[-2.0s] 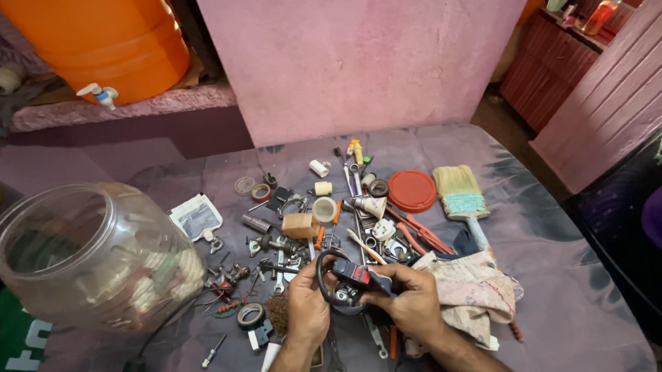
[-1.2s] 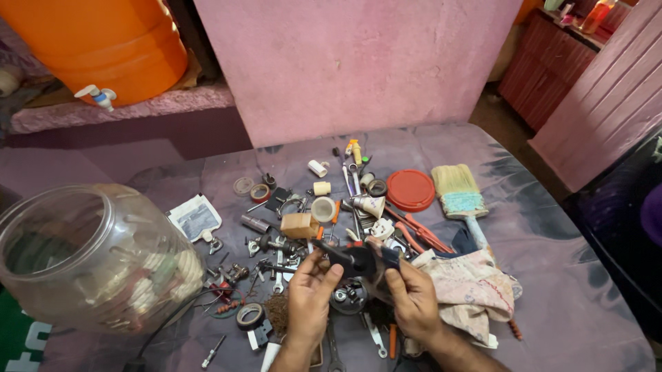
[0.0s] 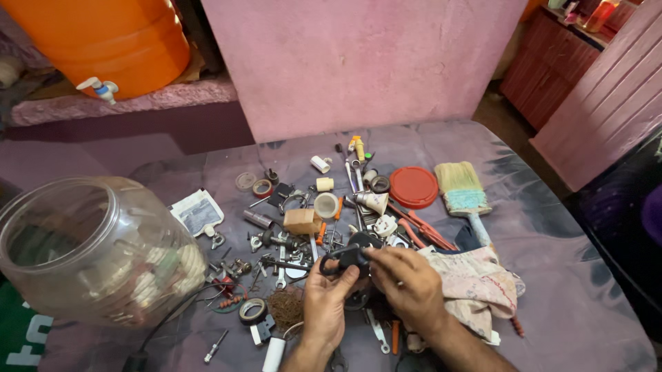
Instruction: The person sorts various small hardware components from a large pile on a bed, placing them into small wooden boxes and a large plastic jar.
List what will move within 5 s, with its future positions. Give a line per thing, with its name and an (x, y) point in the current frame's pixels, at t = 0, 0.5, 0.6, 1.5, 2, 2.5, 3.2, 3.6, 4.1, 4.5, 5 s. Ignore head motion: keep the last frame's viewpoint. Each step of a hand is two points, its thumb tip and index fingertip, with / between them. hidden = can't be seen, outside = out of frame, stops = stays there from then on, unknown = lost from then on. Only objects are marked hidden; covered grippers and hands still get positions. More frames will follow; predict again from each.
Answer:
black switch with red button and cable: (354, 255) (356, 254) (358, 255) (362, 260) (365, 270) (366, 277) (365, 271) (349, 256) (342, 244) stops
stained cloth with blue trim: (474, 287) (474, 287) (474, 287) (474, 287) (474, 287) (474, 287) (474, 287) (474, 287) (474, 287) (460, 289) (505, 292)
left hand: (352, 269)/(344, 263) (347, 269)/(356, 267) (346, 269)/(350, 267) (361, 275)/(350, 264) (355, 275)/(353, 256) (344, 279)/(346, 258) (348, 276)/(346, 259) (351, 267)/(344, 260) (334, 261)/(339, 255) stops
right hand: (376, 269)/(373, 251) (380, 265)/(382, 254) (371, 279)/(370, 269) (388, 263)/(388, 253) (392, 277)/(380, 256) (382, 293)/(374, 264) (387, 280)/(383, 260) (378, 279)/(365, 257) (369, 292)/(360, 279) (491, 234)/(486, 228) (540, 288)/(533, 270)

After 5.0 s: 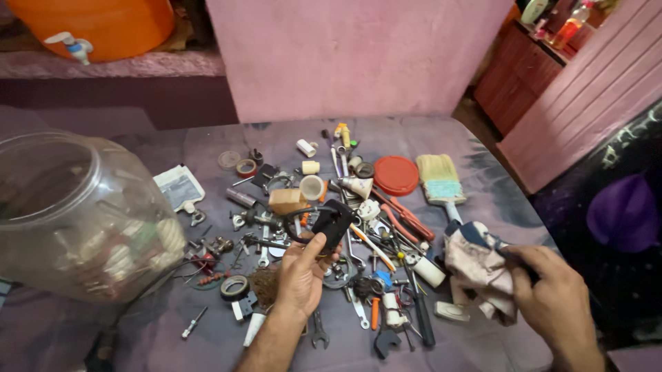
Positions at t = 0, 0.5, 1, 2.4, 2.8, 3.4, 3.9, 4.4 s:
black switch with red button and cable: (329, 224) (343, 222) (239, 198) hidden hidden hidden hidden hidden
stained cloth with blue trim: (481, 270) (481, 309) stops
deep small wooden box: (287, 200) (287, 200) (287, 200) (287, 200) (287, 200) (295, 198) (240, 274) (235, 341)
shallow small wooden box: hidden hidden (292, 324) (292, 324) (292, 324) (292, 324) (286, 331) (288, 309)
left hand: (319, 238)/(326, 234) (331, 235)/(332, 230) (219, 220)/(216, 204) (209, 295)/(201, 283) (279, 270)/(271, 259) (289, 204)/(293, 187) (235, 289)/(215, 262) (224, 360)/(200, 334)
right hand: (511, 267)/(506, 251) (429, 220)/(430, 195) (239, 233)/(228, 177) (334, 250)/(325, 227) (334, 257)/(330, 242) (362, 232)/(358, 222) (301, 356)/(288, 314) (301, 326)/(289, 290)

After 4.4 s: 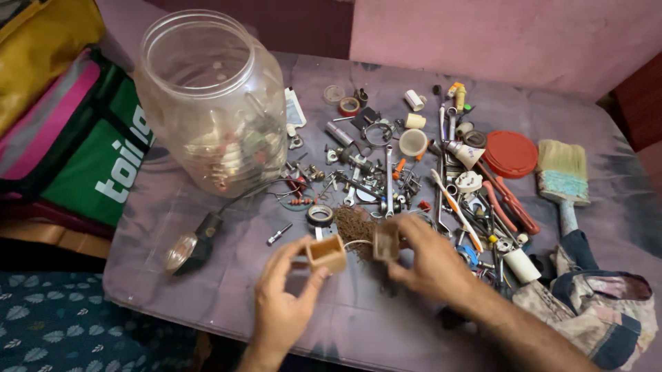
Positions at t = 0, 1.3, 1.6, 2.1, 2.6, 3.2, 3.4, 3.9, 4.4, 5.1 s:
deep small wooden box: (326, 255) (371, 271) (373, 274) (428, 255) (422, 252) (420, 241) (422, 237) (386, 272) (356, 275) (356, 275)
shallow small wooden box: (386, 242) (416, 230) (423, 208) stops
white cylindrical capacitor with wire: (332, 258) (332, 258) (332, 258) (332, 258) (332, 258) (311, 220) (305, 214) (312, 210) (296, 206) (285, 214)
small grey and white switch block: (324, 232) (324, 232) (329, 231) (308, 221) (296, 222) hidden hidden hidden hidden hidden
black tape roll: (320, 215) (320, 215) (320, 215) (320, 215) (320, 215) (320, 215) (320, 215) (320, 215) (310, 204) (299, 217)
left hand: (318, 266)/(302, 238) (325, 242)/(322, 226) (325, 246)/(318, 219) (315, 234)/(298, 210) (319, 241)/(301, 220) (321, 222)/(308, 208) (314, 215)/(298, 203) (329, 227)/(324, 212) (307, 218)/(304, 208) (305, 232)/(297, 217)
right hand: (388, 263)/(384, 227) (402, 266)/(408, 218) (383, 293)/(376, 256) (439, 276)/(440, 243) (430, 270)/(434, 238) (426, 259)/(438, 230) (426, 256)/(437, 225) (397, 291)/(402, 253) (364, 300)/(369, 256) (377, 231)/(375, 220)

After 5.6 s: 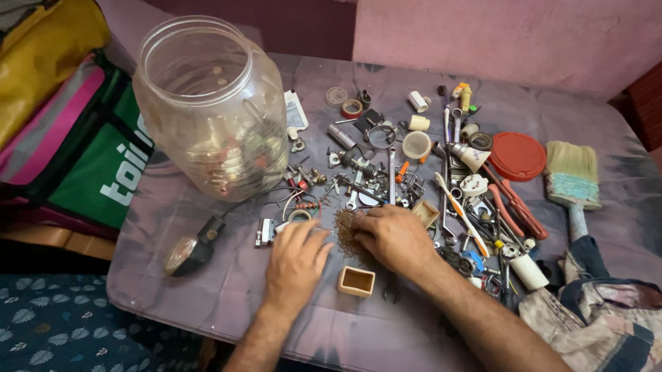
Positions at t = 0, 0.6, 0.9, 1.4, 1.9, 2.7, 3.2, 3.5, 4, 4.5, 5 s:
deep small wooden box: (356, 281) (356, 281) (356, 281) (356, 281) (356, 281) (356, 281) (356, 281) (362, 270) stops
left hand: (329, 246)/(323, 233) (347, 242)/(342, 229) (344, 239)/(341, 231) (341, 232)/(340, 228) (341, 232)/(340, 228) (339, 228)/(337, 223) (339, 229)/(338, 225) (340, 230)/(340, 226) (355, 264)/(355, 256) (351, 264)/(354, 255) (352, 235)/(350, 222)
right hand: (359, 242)/(358, 225) (358, 243)/(358, 228) (359, 239)/(357, 230) (362, 230)/(359, 222) (363, 229)/(362, 225) (365, 279)/(360, 271) (369, 293)/(369, 265) (372, 289)/(372, 257) stops

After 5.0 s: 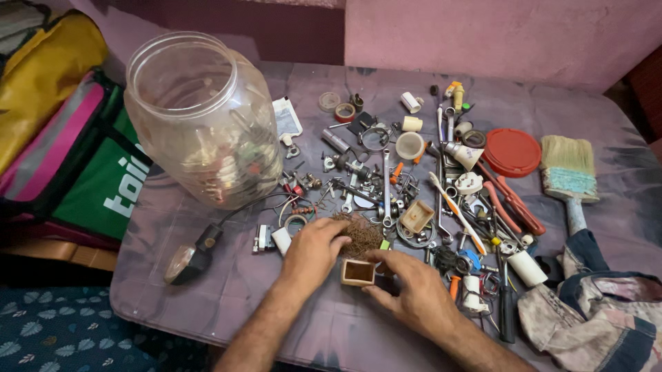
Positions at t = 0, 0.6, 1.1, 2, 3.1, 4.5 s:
deep small wooden box: (358, 272) (358, 271) (356, 269) (359, 269) (334, 265) (331, 264)
left hand: (348, 237)/(345, 224) (348, 230)/(347, 227) (339, 234)/(342, 234) (349, 268)/(352, 259) (334, 283)/(321, 249) (332, 281)/(321, 243)
right hand: (369, 290)/(371, 254) (369, 288)/(371, 252) (368, 287)/(371, 249) (368, 286)/(371, 246) (361, 249)/(354, 232) (343, 261)/(343, 257)

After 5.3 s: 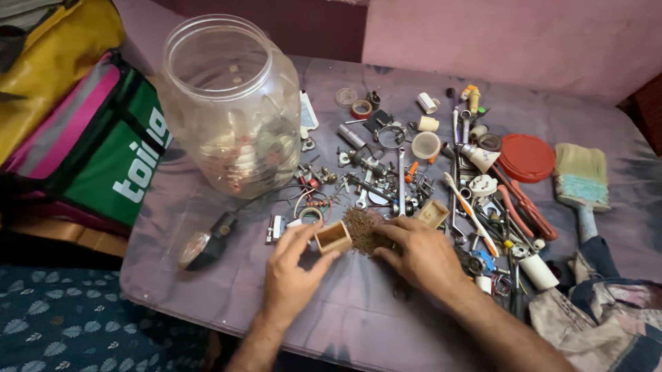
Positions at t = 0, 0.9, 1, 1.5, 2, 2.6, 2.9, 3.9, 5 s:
deep small wooden box: (333, 239) (339, 208) (333, 206) (317, 200) (316, 208) (317, 222) stops
left hand: (339, 257)/(323, 224) (345, 221)/(327, 199) (336, 219)/(319, 199) (321, 214)/(304, 188) (320, 221)/(302, 193) (336, 249)/(323, 220) (364, 253)/(360, 231) (362, 244)/(360, 236) (307, 214)/(305, 209)
right hand: (379, 251)/(379, 228) (379, 250)/(378, 236) (378, 250)/(378, 235) (378, 249)/(378, 236) (378, 249)/(378, 236) (378, 248)/(378, 237) (378, 248)/(379, 233) (380, 240)/(381, 234) (346, 208)/(341, 212)

